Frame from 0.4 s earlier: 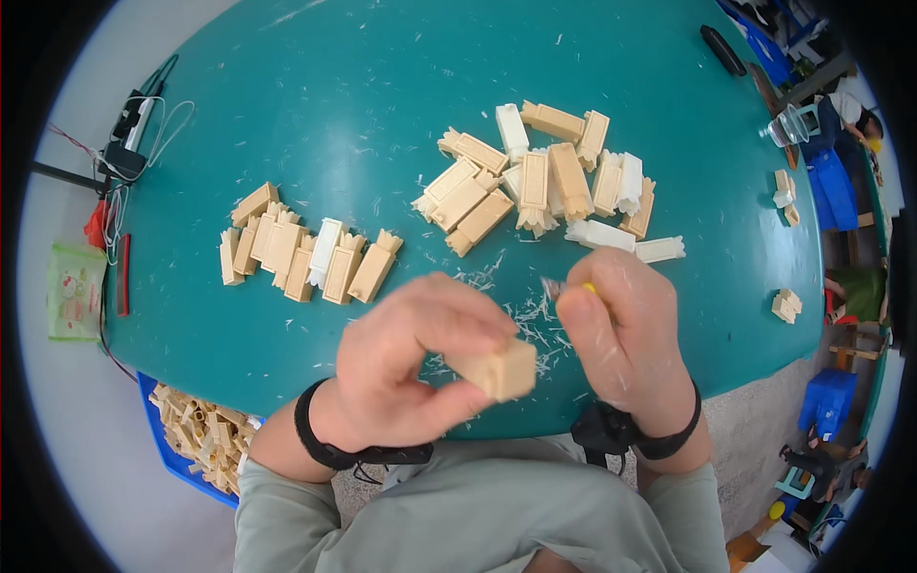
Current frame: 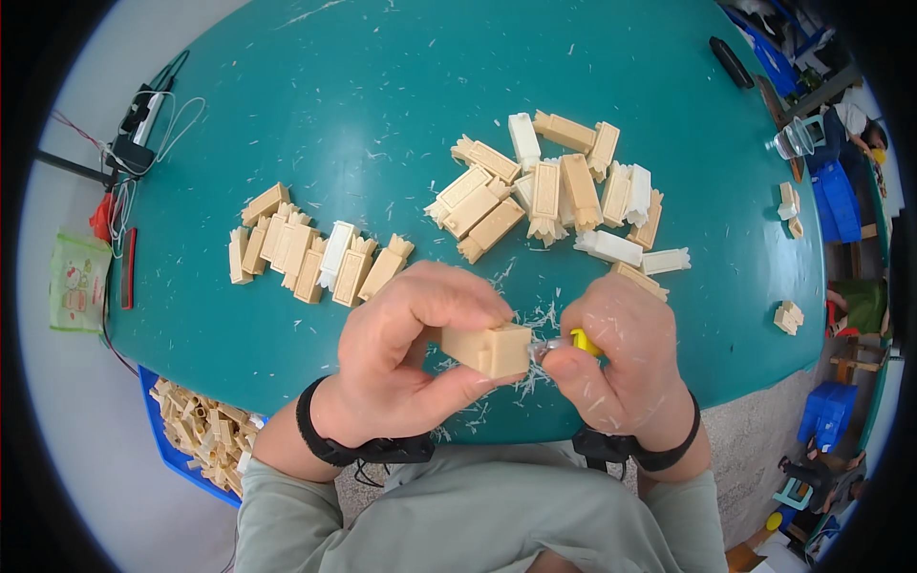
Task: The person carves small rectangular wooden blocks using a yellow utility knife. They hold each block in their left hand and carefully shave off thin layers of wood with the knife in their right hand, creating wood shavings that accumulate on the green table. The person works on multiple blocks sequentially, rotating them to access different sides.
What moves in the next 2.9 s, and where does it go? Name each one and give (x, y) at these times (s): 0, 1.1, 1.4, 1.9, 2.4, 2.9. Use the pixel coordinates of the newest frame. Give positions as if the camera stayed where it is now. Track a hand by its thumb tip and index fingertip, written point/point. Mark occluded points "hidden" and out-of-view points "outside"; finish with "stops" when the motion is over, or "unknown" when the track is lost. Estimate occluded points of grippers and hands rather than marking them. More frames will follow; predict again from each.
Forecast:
tan rectangular block: (487, 348) (481, 324) (486, 327) (508, 392) (438, 276) (360, 261)
yellow utility knife: (577, 341) (574, 342) (570, 341) (602, 286) hidden hidden
left hand: (503, 373)/(487, 316) (506, 354)/(486, 296) (504, 360)/(481, 301) (509, 431)/(510, 370) (433, 293)/(449, 264) (480, 272)/(488, 238)
right hand: (528, 364)/(573, 341) (523, 371)/(563, 344) (515, 369)/(562, 336) (553, 292)/(596, 287) (605, 247)/(618, 283) (607, 249)/(613, 275)

